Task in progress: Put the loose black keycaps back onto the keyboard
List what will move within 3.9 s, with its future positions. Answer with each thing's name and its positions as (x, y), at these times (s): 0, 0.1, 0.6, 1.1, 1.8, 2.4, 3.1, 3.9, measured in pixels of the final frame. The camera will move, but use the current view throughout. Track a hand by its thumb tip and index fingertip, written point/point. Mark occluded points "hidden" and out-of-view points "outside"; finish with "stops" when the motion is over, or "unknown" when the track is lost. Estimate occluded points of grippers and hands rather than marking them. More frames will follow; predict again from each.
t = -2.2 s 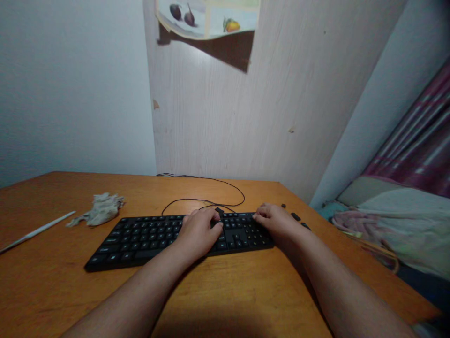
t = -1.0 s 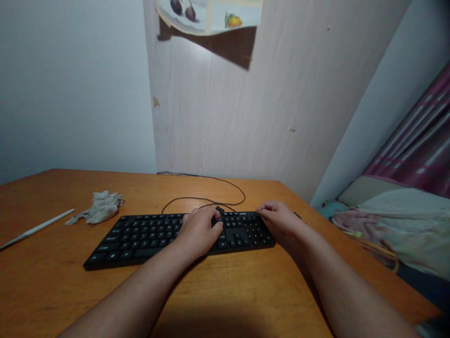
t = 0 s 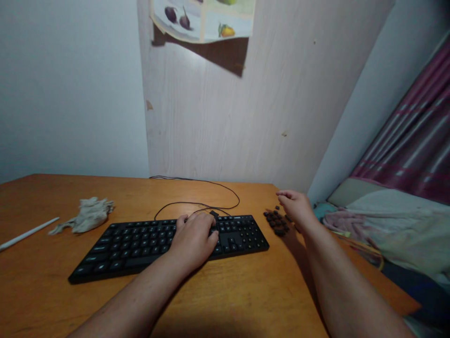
small black keycap: (278, 207) (278, 207) (277, 206) (275, 201) (229, 225) (231, 226) (229, 230) (233, 227)
left hand: (215, 232)/(215, 230) (215, 232)/(215, 230) (216, 234)/(216, 231) (216, 234)/(216, 233) (227, 230)/(227, 225) (228, 232)/(230, 226) stops
right hand: (280, 197)/(274, 194) (285, 194)/(281, 192) (276, 203)/(277, 201) (274, 205)/(274, 206) (232, 231)/(226, 227) (232, 232)/(232, 230) (235, 235)/(229, 234) (236, 234)/(232, 232)

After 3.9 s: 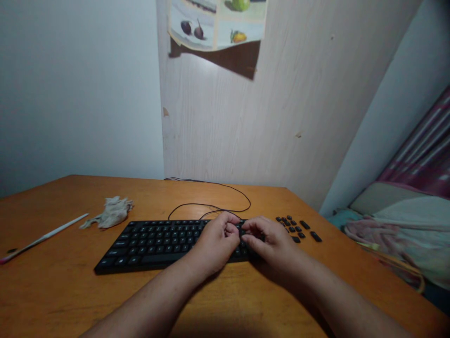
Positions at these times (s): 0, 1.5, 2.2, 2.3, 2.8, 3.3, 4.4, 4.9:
small black keycap: (243, 231) (267, 225) (267, 225) (267, 225) (267, 226) hidden hidden hidden
left hand: (239, 235)/(241, 226) (231, 230)/(234, 226) (228, 232)/(233, 230) (228, 232)/(233, 230) (229, 233)/(234, 233) (229, 233)/(234, 234) (248, 258)/(239, 233) (247, 259)/(239, 232)
right hand: (246, 238)/(242, 236) (267, 228)/(267, 227) (268, 229)/(266, 228) (268, 229)/(266, 228) (269, 228)/(268, 230) (274, 224)/(267, 223) (284, 220)/(279, 221) (297, 224)/(299, 227)

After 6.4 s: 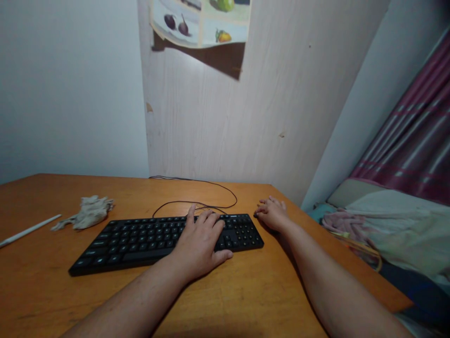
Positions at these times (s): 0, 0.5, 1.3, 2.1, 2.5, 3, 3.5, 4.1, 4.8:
small black keycap: hidden hidden (253, 214) (238, 223) (237, 224) (237, 224) (236, 226) hidden hidden
right hand: (258, 213)/(256, 214) (254, 214)/(253, 214) (254, 216)/(253, 215) (242, 227)/(237, 224) (241, 228)/(236, 225) (240, 229)/(236, 228) (242, 239)/(233, 229) (245, 229)/(238, 230) (253, 216)/(246, 217)

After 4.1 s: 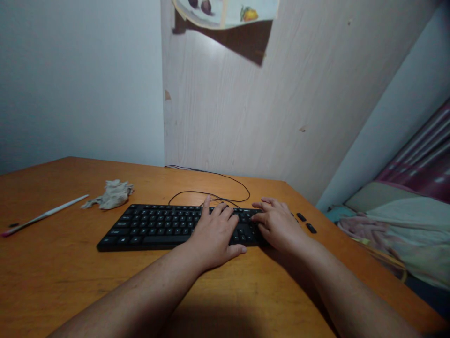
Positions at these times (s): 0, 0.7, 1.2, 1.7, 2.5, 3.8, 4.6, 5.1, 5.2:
small black keycap: hidden hidden hidden (280, 212) (275, 203) (242, 218) (259, 217) stops
left hand: (247, 249)/(239, 222) (247, 250)/(239, 222) (245, 248)/(239, 221) (245, 248)/(238, 221) (247, 246)/(240, 221) (242, 215)/(238, 215) (240, 213)/(237, 210) stops
right hand: (259, 224)/(251, 224) (267, 212)/(259, 212) (294, 205)/(291, 208) (284, 207)/(285, 212) (278, 200)/(280, 207) (247, 223)/(241, 219) (261, 221)/(259, 219) (258, 222)/(258, 223) (258, 222)/(259, 223)

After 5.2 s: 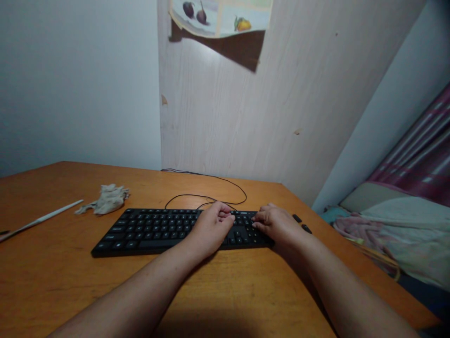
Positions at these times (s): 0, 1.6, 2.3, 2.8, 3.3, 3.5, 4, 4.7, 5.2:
left hand: (234, 217)/(233, 214) (232, 217)/(233, 216) (228, 215)/(227, 214) (232, 225)/(230, 221) stops

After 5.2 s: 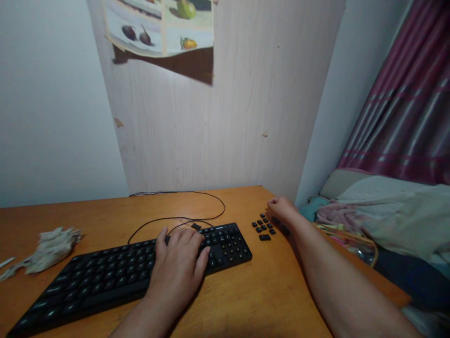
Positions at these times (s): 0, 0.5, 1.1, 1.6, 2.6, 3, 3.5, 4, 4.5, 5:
small black keycap: hidden hidden (246, 207) (209, 234) (208, 239) (229, 225) (236, 233) stops
left hand: (205, 249)/(204, 245) (206, 250)/(204, 247) (207, 247)/(207, 244) (210, 238)/(211, 237) (210, 243)/(204, 239) (206, 236)/(201, 229) (203, 234)/(199, 231) (203, 234)/(200, 232) (204, 235)/(202, 236) (205, 236)/(206, 237)
right hand: (269, 208)/(269, 211) (263, 216)/(265, 216) (248, 208)/(248, 210) (213, 236)/(215, 231) (211, 248)/(212, 246) (233, 229)/(234, 230) (241, 238)/(239, 236) (240, 239)/(239, 240) stops

